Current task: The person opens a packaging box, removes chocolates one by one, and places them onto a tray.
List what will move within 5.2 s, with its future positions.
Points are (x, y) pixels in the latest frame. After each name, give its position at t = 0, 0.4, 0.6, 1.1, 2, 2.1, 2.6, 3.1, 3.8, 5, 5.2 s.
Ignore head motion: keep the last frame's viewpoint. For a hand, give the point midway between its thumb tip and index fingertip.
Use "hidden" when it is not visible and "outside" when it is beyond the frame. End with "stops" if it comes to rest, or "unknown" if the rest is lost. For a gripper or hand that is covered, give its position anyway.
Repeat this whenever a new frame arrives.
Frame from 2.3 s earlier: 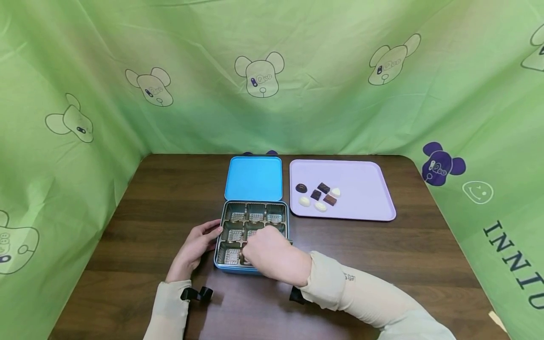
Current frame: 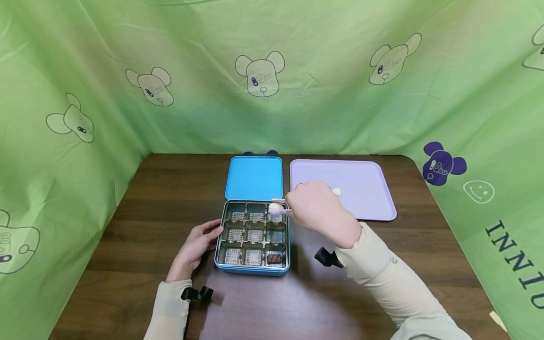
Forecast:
pink tongs: (285, 207) (296, 193) (303, 187) (313, 174) (317, 177) (317, 177) (317, 178) (317, 178) (311, 173) (283, 235) (283, 245)
white oval chocolate: (275, 208) (286, 195) (292, 189) (304, 174) (309, 178) stops
right hand: (308, 211) (318, 197) (324, 192) (333, 178) (337, 180) (337, 180) (337, 182) (337, 182) (334, 179) (307, 238) (308, 247)

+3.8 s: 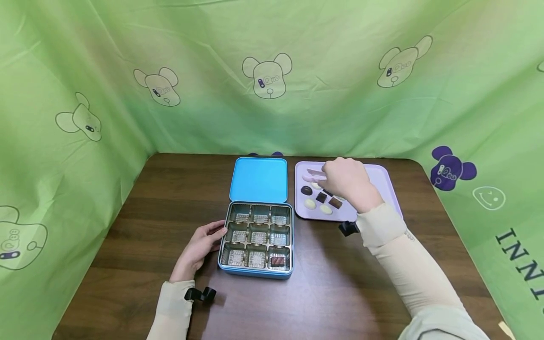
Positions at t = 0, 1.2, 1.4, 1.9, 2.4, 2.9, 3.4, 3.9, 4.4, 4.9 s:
pink tongs: (317, 176) (288, 238) (288, 248) (284, 258) (276, 261) (270, 254) (272, 256) (277, 254) (287, 236) (312, 212)
brown rectangular chocolate: (277, 261) (277, 261) (277, 261) (277, 261) (277, 261) (275, 259) (272, 258) (274, 254) (282, 235) (304, 209)
right hand: (340, 182) (312, 242) (313, 251) (312, 259) (302, 259) (297, 258) (299, 259) (311, 255) (318, 240) (339, 217)

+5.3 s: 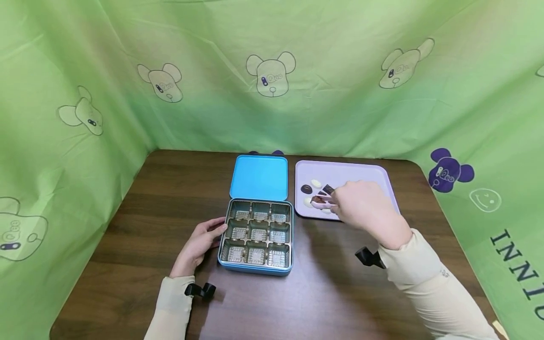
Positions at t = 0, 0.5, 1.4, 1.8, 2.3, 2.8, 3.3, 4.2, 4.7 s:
pink tongs: (327, 202) (344, 197) (359, 196) (358, 202) (357, 205) (357, 205) (354, 198) (330, 235) (330, 239)
brown rectangular chocolate: (319, 199) (335, 193) (352, 195) (352, 201) (351, 203) stops
right hand: (352, 209) (366, 201) (377, 200) (377, 206) (379, 208) (379, 208) (372, 205) (348, 238) (349, 245)

